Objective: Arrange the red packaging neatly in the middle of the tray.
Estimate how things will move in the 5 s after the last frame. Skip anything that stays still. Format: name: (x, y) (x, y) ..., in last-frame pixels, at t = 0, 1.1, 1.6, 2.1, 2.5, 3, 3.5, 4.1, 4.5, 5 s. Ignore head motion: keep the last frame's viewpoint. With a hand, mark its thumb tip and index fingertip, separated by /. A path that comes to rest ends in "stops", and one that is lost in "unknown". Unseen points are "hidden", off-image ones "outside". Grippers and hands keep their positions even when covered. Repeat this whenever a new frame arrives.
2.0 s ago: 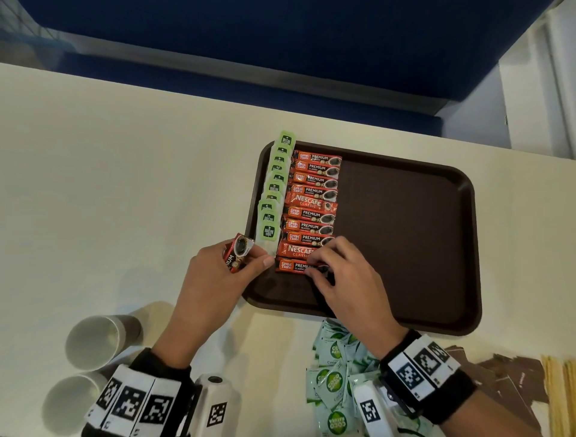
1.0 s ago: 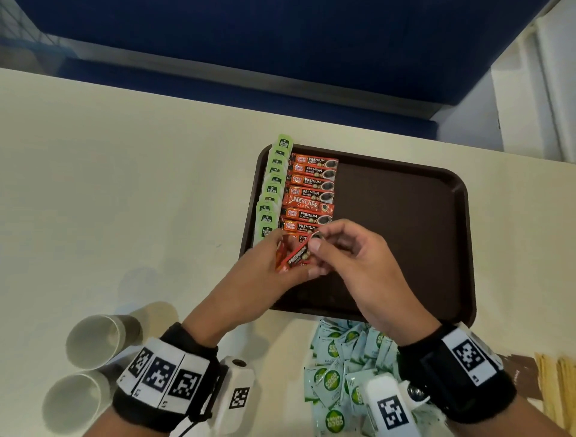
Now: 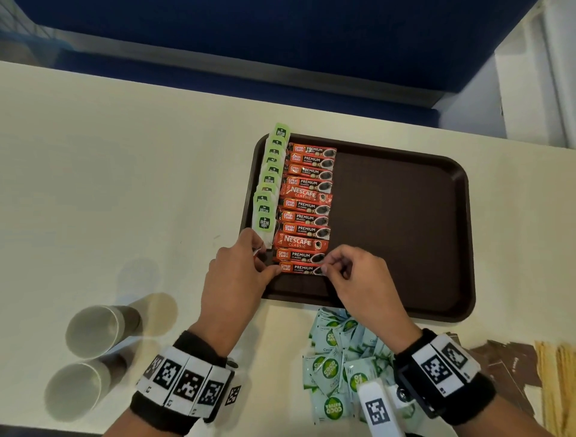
red coffee stick: hidden (287, 236) (302, 231) (307, 245) (300, 282) (299, 285) (298, 284) (300, 291) stops
bunch of light green sugar packets: (333, 334) (333, 334) (333, 334) (333, 334) (333, 334) (333, 334) (333, 334) (333, 334) (333, 334) (350, 335)
pile of light green sugar packets: (345, 363) (345, 363) (345, 363) (345, 363) (345, 363) (345, 363) (345, 363) (345, 363) (345, 363) (366, 360)
left hand: (284, 266)/(263, 251) (281, 200)/(313, 203) (291, 233)/(295, 237) (285, 246)/(289, 234) (277, 277)/(262, 262) (280, 277)/(261, 255) (275, 275)/(262, 255) (274, 261)/(262, 253) (337, 336)/(332, 317) (384, 379)/(311, 313)
right hand: (324, 267)/(323, 269) (299, 253)/(300, 239) (315, 249)/(297, 251) (329, 240)/(324, 234) (319, 279)/(321, 274) (315, 281)/(325, 274) (316, 274)/(330, 268) (330, 270)/(335, 269) (380, 341)/(385, 320) (395, 379)/(402, 351)

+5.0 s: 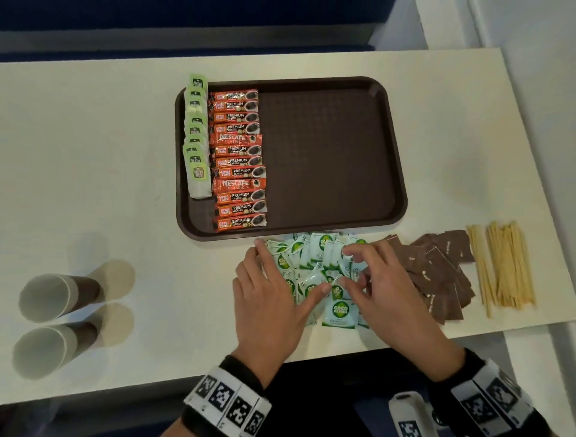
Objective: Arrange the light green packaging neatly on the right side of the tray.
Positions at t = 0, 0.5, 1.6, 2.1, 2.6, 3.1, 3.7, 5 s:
bunch of light green sugar packets: (306, 259) (315, 256) (316, 251) (305, 259) (284, 260) (292, 195) (285, 184) (244, 156)
pile of light green sugar packets: (328, 281) (331, 279) (322, 288) (333, 296) (341, 299) (327, 285) stops
light green sugar packet: hidden hidden hidden hidden hidden (331, 193) (318, 162) (280, 97)
left hand: (328, 279)/(260, 244) (332, 271)/(277, 242) (316, 265)/(298, 247) (308, 264)/(296, 244) (281, 240)/(274, 235) (290, 157)/(283, 159) (294, 142)/(285, 138) (248, 107)/(233, 91)
right hand: (340, 279)/(342, 253) (348, 269)/(348, 243) (331, 270)/(332, 243) (318, 247)/(298, 222) (319, 241)/(304, 213) (347, 154)/(312, 159) (310, 155)/(308, 147) (294, 92)/(297, 92)

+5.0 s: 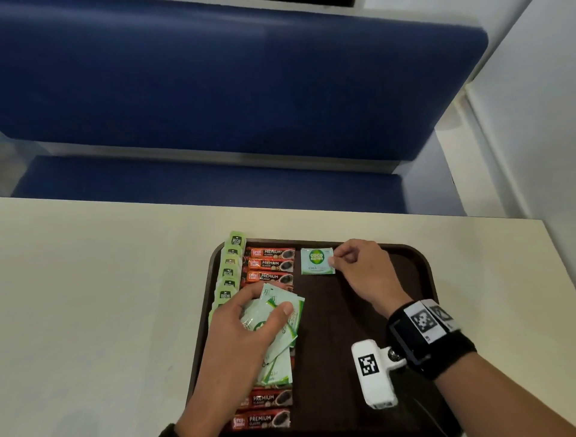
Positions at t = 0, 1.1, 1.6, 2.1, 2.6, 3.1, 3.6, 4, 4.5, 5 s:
bunch of light green sugar packets: (274, 332) (274, 328) (279, 322) (282, 323) (280, 327) (260, 319) (256, 316) (256, 314) (255, 312) (278, 316)
light green sugar packet: hidden hidden hidden (298, 303) (305, 306) (328, 301) (327, 304) (313, 271) (311, 270) hidden
left hand: (289, 305)/(275, 286) (287, 302)/(277, 288) (292, 294)/(285, 286) (292, 280)/(291, 277) (294, 290)/(290, 278) (265, 287)/(263, 279) (260, 285)/(258, 276) (259, 284)/(256, 275) (258, 282)/(255, 273) (284, 271)/(288, 263)
right hand: (332, 256)/(336, 255) (312, 268)/(314, 257) (309, 264)/(311, 261) (313, 305)/(311, 292) (316, 305)/(310, 294) (331, 290)/(313, 273) (326, 309)/(329, 293) (316, 274)/(318, 258) (315, 271)/(315, 252) (301, 282)/(302, 268)

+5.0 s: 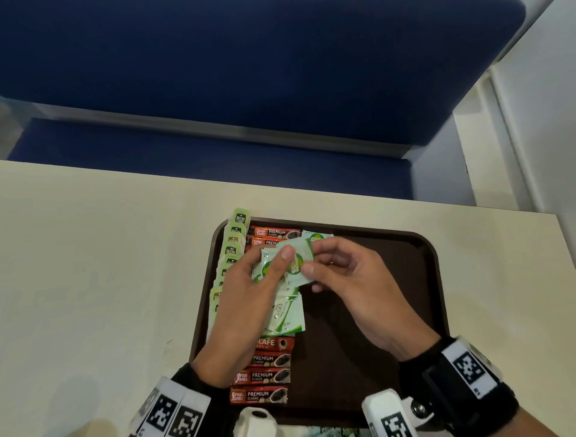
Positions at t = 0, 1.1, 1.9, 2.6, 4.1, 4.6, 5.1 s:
bunch of light green sugar packets: (282, 297) (265, 309) (262, 307) (283, 311) (257, 318) (283, 308) (286, 331)
light green sugar packet: (295, 262) (315, 263) (316, 260) hidden (316, 252) stops
light green sugar packet: hidden (263, 286) (259, 284) (313, 269) stops
left hand: (290, 253)/(294, 245) (285, 282)/(278, 267) (281, 280)/(274, 267) (313, 275)/(307, 270) (290, 289)/(284, 283) (286, 271)/(302, 265) (320, 315)/(312, 282)
right hand: (307, 265)/(309, 250) (330, 257)/(337, 251) (317, 270)/(332, 243) (324, 271)/(317, 262) (327, 271)/(336, 259) (287, 301)/(303, 274) (321, 284)/(320, 268)

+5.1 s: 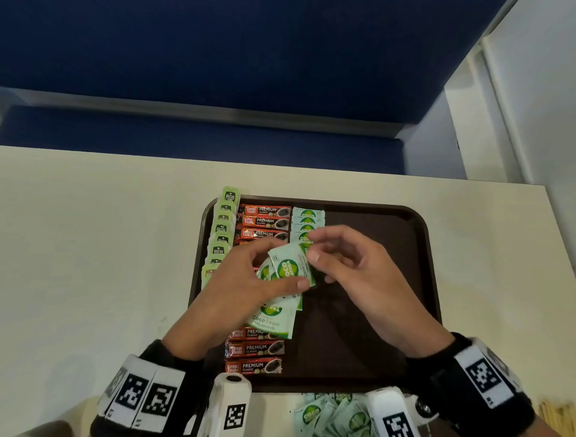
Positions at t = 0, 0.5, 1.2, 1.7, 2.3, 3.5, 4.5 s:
bunch of light green sugar packets: (276, 301) (263, 294) (249, 288) (248, 289) (254, 285) (252, 286) (268, 288)
light green sugar packet: (291, 267) (300, 279) (309, 250) (307, 252) (307, 253) (307, 245) (307, 245)
light green sugar packet: hidden hidden hidden hidden (259, 263) (309, 264) (305, 260)
left hand: (310, 284)/(302, 253) (295, 279)/(290, 258) (273, 269)/(266, 250) (273, 268)/(264, 250) (279, 262)/(270, 244) (277, 268)/(262, 246) (288, 260)/(272, 241)
right hand: (310, 254)/(309, 239) (314, 277)/(310, 271) (319, 253)/(334, 241) (316, 255)/(332, 238) (319, 249)/(335, 233) (323, 259)/(330, 250) (302, 260)/(312, 255)

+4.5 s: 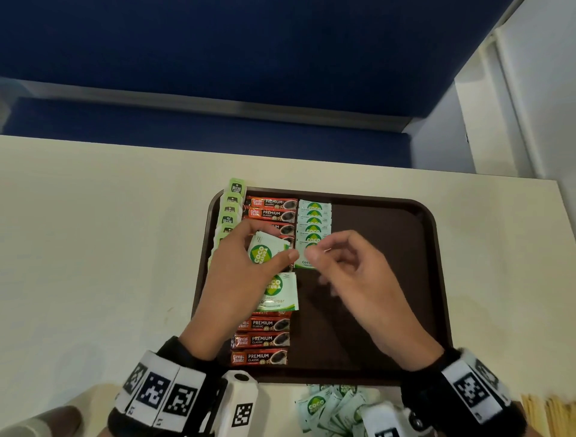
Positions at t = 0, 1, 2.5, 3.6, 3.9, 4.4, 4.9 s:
bunch of light green sugar packets: (275, 279) (251, 272) (245, 276) (278, 274) (261, 265) stops
light green sugar packet: hidden hidden hidden (306, 282) (323, 281) (316, 275) (312, 273)
light green sugar packet: hidden hidden hidden (281, 266) (259, 257) stops
left hand: (295, 251)/(279, 233) (277, 263)/(281, 260) (274, 264)/(275, 261) (294, 274)/(284, 256) (266, 260)/(257, 246) stops
right hand: (310, 252)/(319, 246) (335, 265)/(335, 260) (330, 257)/(336, 249) (317, 277)/(320, 270) (335, 282)/(335, 279) (326, 273)/(334, 269) (322, 272)/(332, 267)

